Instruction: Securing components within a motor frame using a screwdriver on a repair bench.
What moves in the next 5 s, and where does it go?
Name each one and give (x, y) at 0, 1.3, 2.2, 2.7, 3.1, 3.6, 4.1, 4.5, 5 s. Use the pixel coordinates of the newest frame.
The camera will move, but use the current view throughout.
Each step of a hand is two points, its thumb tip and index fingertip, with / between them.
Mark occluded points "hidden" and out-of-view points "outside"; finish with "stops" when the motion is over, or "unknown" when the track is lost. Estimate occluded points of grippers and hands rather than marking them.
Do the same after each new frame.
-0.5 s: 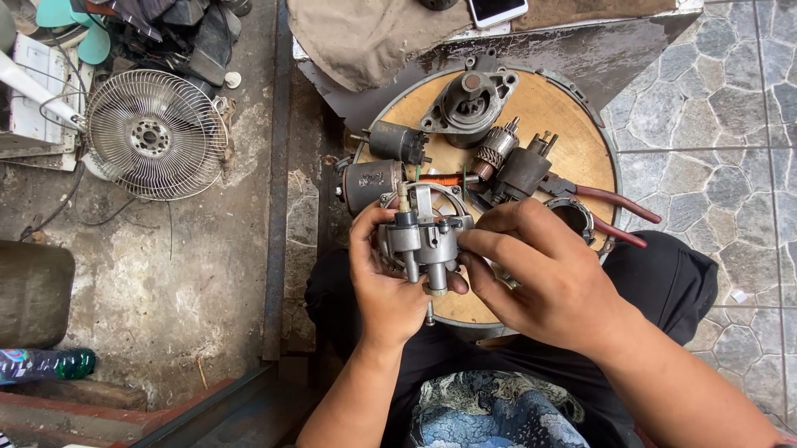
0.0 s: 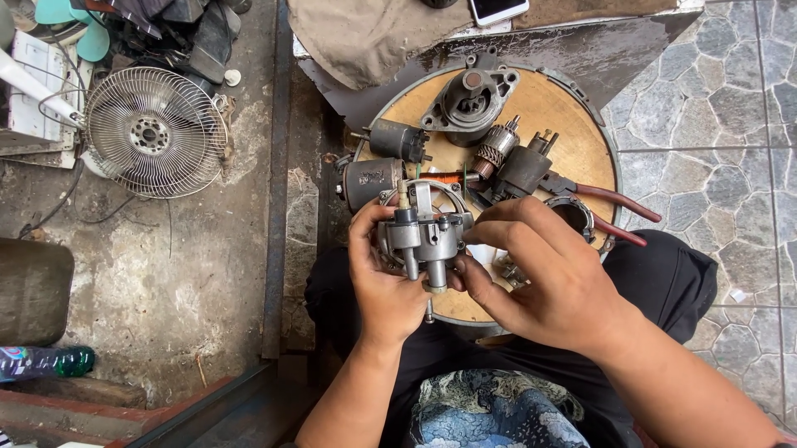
silver metal motor frame with gearbox: (423, 236) (423, 235) (424, 236) (423, 236) (424, 235) (371, 228) (346, 244) (338, 247) (331, 253)
brown-handled screwdriver: hidden hidden hidden hidden hidden (447, 222) (429, 221) (416, 220) (480, 187)
left hand: (461, 272)/(391, 217) (458, 268)/(394, 215) (460, 270)/(392, 215) (458, 266)/(392, 215) (460, 268)/(393, 214) (384, 261)/(349, 195) (357, 278)/(317, 206) (331, 282)/(315, 208) (324, 282)/(316, 208)
right hand: (464, 258)/(470, 237) (462, 254)/(468, 236) (460, 255)/(467, 236) (463, 254)/(467, 237) (462, 256)/(470, 235) (500, 211)/(491, 197) (447, 231)/(433, 226) (439, 237)/(423, 213) (476, 208)/(475, 167)

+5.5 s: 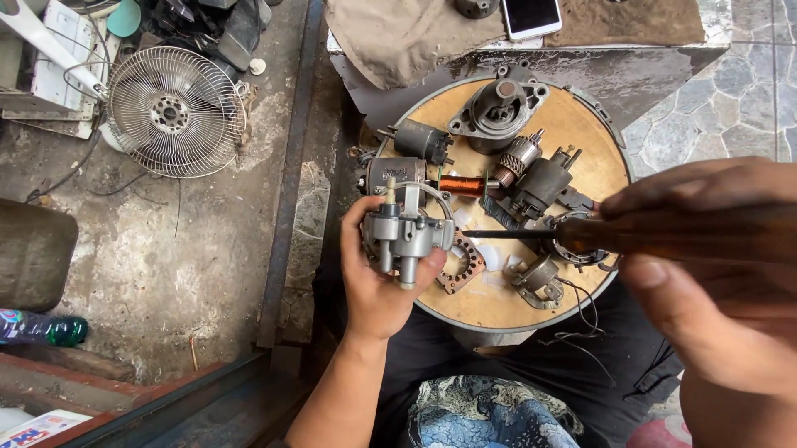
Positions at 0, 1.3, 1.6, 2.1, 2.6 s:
silver metal motor frame with gearbox: (407, 231) (439, 234) stops
brown-handled screwdriver: (604, 233) (562, 225) (561, 220) (530, 221) (527, 225)
left hand: (439, 259)/(383, 206) (468, 263)/(421, 206) (467, 268)/(419, 209) stops
right hand: (643, 262)/(693, 201) (564, 256)/(543, 200) (536, 257)/(525, 189) (517, 249)/(518, 190) (514, 245)/(519, 182)

